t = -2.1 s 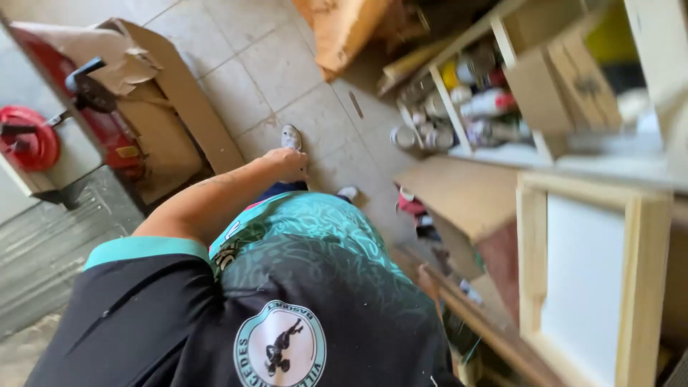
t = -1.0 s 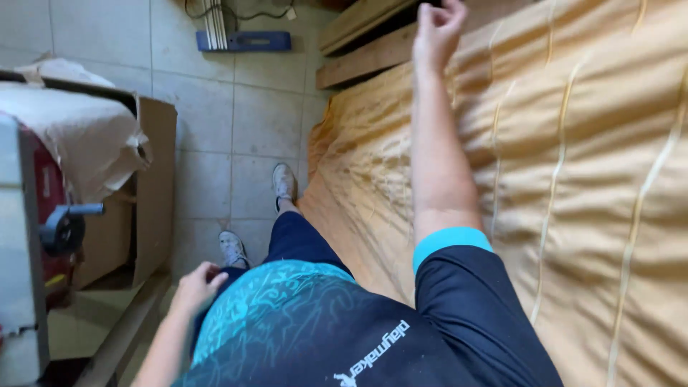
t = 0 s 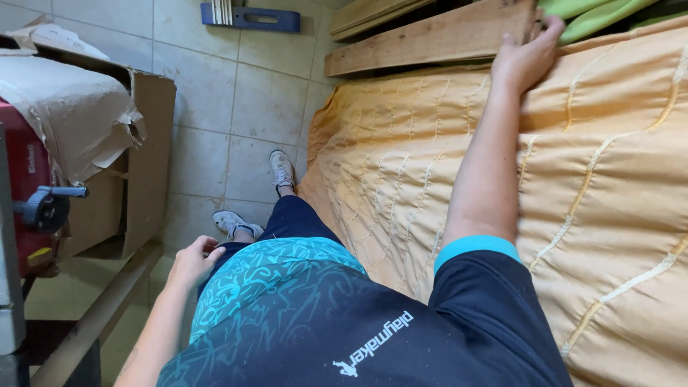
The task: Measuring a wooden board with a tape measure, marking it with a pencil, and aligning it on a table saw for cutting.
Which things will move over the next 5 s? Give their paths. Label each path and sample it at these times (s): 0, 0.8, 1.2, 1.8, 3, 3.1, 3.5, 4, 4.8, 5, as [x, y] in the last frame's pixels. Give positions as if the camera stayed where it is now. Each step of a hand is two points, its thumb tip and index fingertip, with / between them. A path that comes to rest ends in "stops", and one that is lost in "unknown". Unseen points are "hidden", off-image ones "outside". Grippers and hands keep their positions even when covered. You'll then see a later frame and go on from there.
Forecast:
reddish wooden plank: [435, 41] [370, 83] [355, 94] [301, 107] [327, 90] [327, 85] [329, 81] [339, 82] [330, 87] [325, 92]
pale wooden plank: hidden hidden hidden hidden [331, 49] [327, 41] [331, 37] [333, 35] [336, 42] [335, 49]
left hand: [223, 247]/[218, 244] [305, 87]/[342, 51] [314, 75]/[339, 60] [290, 86]/[300, 77] [303, 69]/[313, 27] [298, 66]/[312, 23] [303, 64]/[315, 20] [311, 68]/[320, 17] [309, 68]/[325, 19] [312, 71]/[326, 26]
right hand: [508, 38]/[535, 22] [357, 90]/[360, 64] [452, 1]/outside outside [329, 77]/[342, 41] [330, 72]/[340, 40] [332, 72]/[343, 43] [333, 73]/[348, 35] [309, 95]/[340, 64] [307, 99]/[335, 72]

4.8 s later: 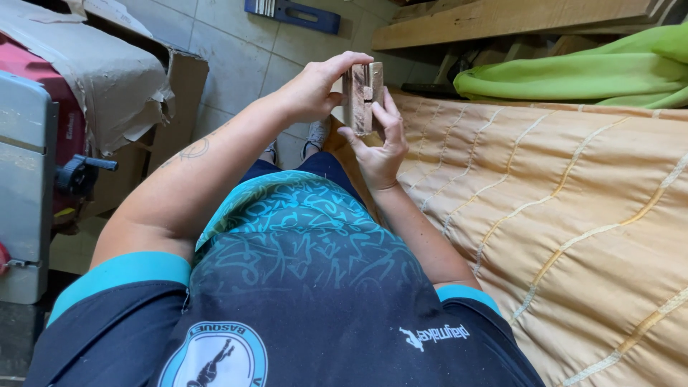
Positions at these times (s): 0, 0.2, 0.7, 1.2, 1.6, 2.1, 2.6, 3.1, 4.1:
reddish wooden plank: [358, 99] [355, 104] [350, 107] [351, 106] [357, 109] [357, 107] [380, 85] [438, 43] [474, 69]
pale wooden plank: [376, 84] [374, 90] [367, 101] [368, 105] [378, 100] [377, 95] [401, 78] [548, 12] [597, 84]
left hand: [346, 99]/[370, 61] [348, 103]/[369, 67] [352, 146]/[352, 58] [357, 140]/[358, 70] [358, 128]/[380, 73] [361, 127]/[379, 77] [350, 132]/[357, 53] [260, 153]/[249, 124] [257, 153]/[245, 141]
right hand: [342, 128]/[376, 106] [339, 132]/[370, 112] [336, 138]/[377, 113] [339, 143]/[376, 112] [349, 132]/[383, 107] [348, 130]/[382, 102] [377, 105]/[412, 80] [511, 39]/[539, 27] [568, 85]/[605, 89]

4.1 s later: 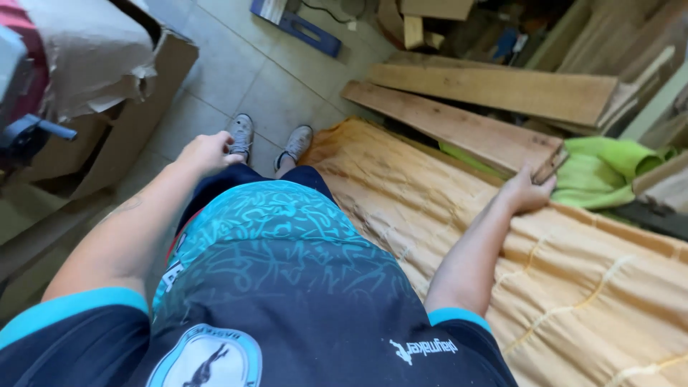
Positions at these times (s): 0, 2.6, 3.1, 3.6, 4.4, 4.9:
reddish wooden plank: [457, 127] hidden hidden hidden outside outside
long rough-sawn wooden board: hidden outside [95, 300] [8, 304] outside outside
left hand: [242, 158]/[231, 142] [196, 133]/[109, 124] [134, 329]/[127, 336] outside outside outside

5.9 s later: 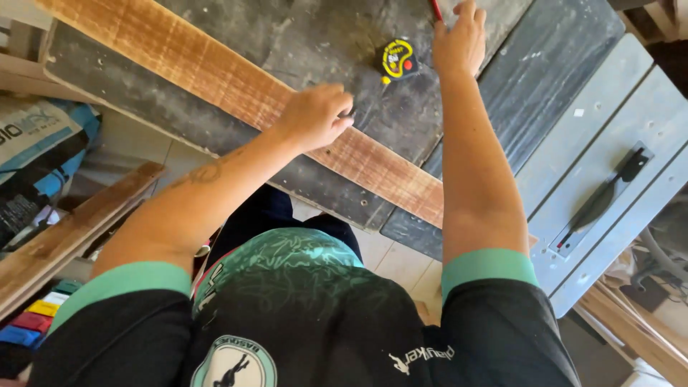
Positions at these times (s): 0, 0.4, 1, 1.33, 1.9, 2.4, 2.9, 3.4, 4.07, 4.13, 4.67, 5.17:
red pencil: [436, 10] [366, 88] [316, 148] [335, 135] [298, 100] [161, 70] outside [171, 88] [181, 91] [181, 92] [190, 85] [200, 79]
black and yellow tape measure: [397, 59] [397, 59] [379, 111] [381, 147] [374, 152] [280, 161] [255, 113] [161, 36] [236, 72] [252, 78] [357, 161] [363, 165]
left hand: [350, 117]/[339, 115] [337, 131]/[352, 110] [352, 157]/[348, 137] [386, 170]/[373, 125] [359, 148]/[356, 121] [217, 110]/[203, 105] [5, 3]/outside [202, 124]/[189, 99] [210, 125]/[199, 103] [211, 123]/[203, 99] unknown
right hand: [444, 26]/[455, 18] [386, 120]/[388, 117] [373, 129]/[370, 86] [375, 163]/[394, 115] [350, 172]/[371, 126] [265, 157]/[260, 129] [221, 88]/[235, 108] [119, 11]/[135, 33] [204, 38]/[213, 56] [221, 48]/[232, 68] [336, 136]/[340, 144] [344, 139]/[345, 148]

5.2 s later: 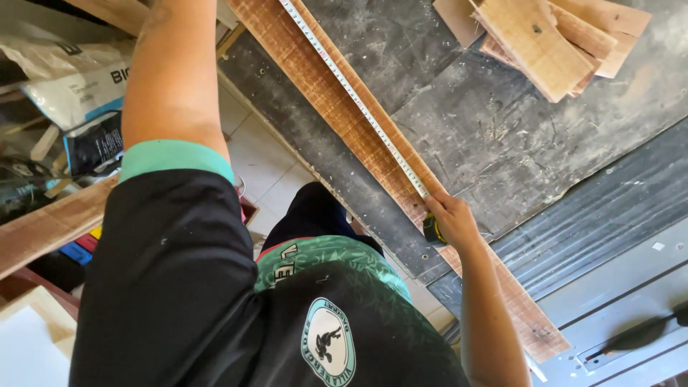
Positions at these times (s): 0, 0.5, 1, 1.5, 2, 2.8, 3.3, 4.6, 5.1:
red pencil: [333, 115] [346, 115] [368, 166] [366, 164] [393, 207] [533, 297] [524, 293] [524, 285] [454, 286]
black and yellow tape measure: [434, 228] [427, 241] [528, 360] [539, 362] [533, 356] [533, 350] [533, 352] [541, 369] [494, 369]
left hand: [116, 47]/[107, 31] [358, 158]/[366, 141] [373, 186]/[393, 167] [370, 185]/[388, 167] [405, 203]/[405, 201] [535, 307]/[539, 309] [528, 302]/[531, 304] [526, 298]/[524, 300] [458, 305]/[442, 297]
right hand: [426, 200]/[422, 206] [432, 211]/[433, 222] [537, 335]/[526, 341] [554, 345]/[546, 352] [552, 337]/[565, 354] [546, 331]/[555, 346] [546, 332]/[555, 347] [545, 347]/[546, 352] [505, 341]/[504, 344]

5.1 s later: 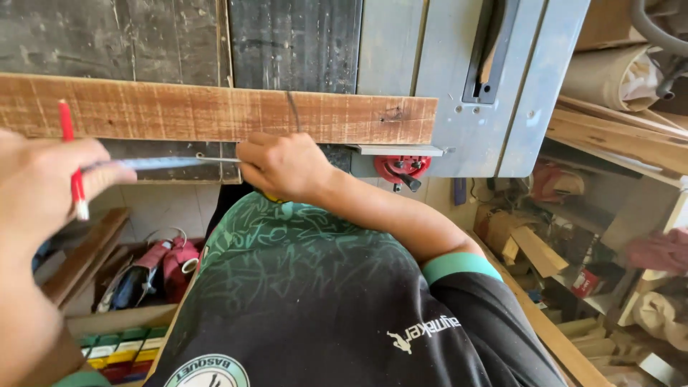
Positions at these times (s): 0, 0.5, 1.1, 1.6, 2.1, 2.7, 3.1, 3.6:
red pencil: [72, 159] [137, 149] [114, 45] [291, 129] [412, 186] [467, 113] [493, 171] [407, 188]
black and yellow tape measure: [274, 193] [261, 200] [163, 62] hidden hidden hidden hidden hidden
left hand: [135, 172]/[97, 180] [179, 173]/[159, 160] [167, 58]/[146, 37] unknown
right hand: [246, 159]/[259, 163] [239, 165]/[256, 167] [284, 216]/[270, 189] [355, 262]/[348, 268] [414, 203]/[414, 206] [473, 130]/[472, 143] [485, 187]/[479, 194] [402, 194]/[407, 188]

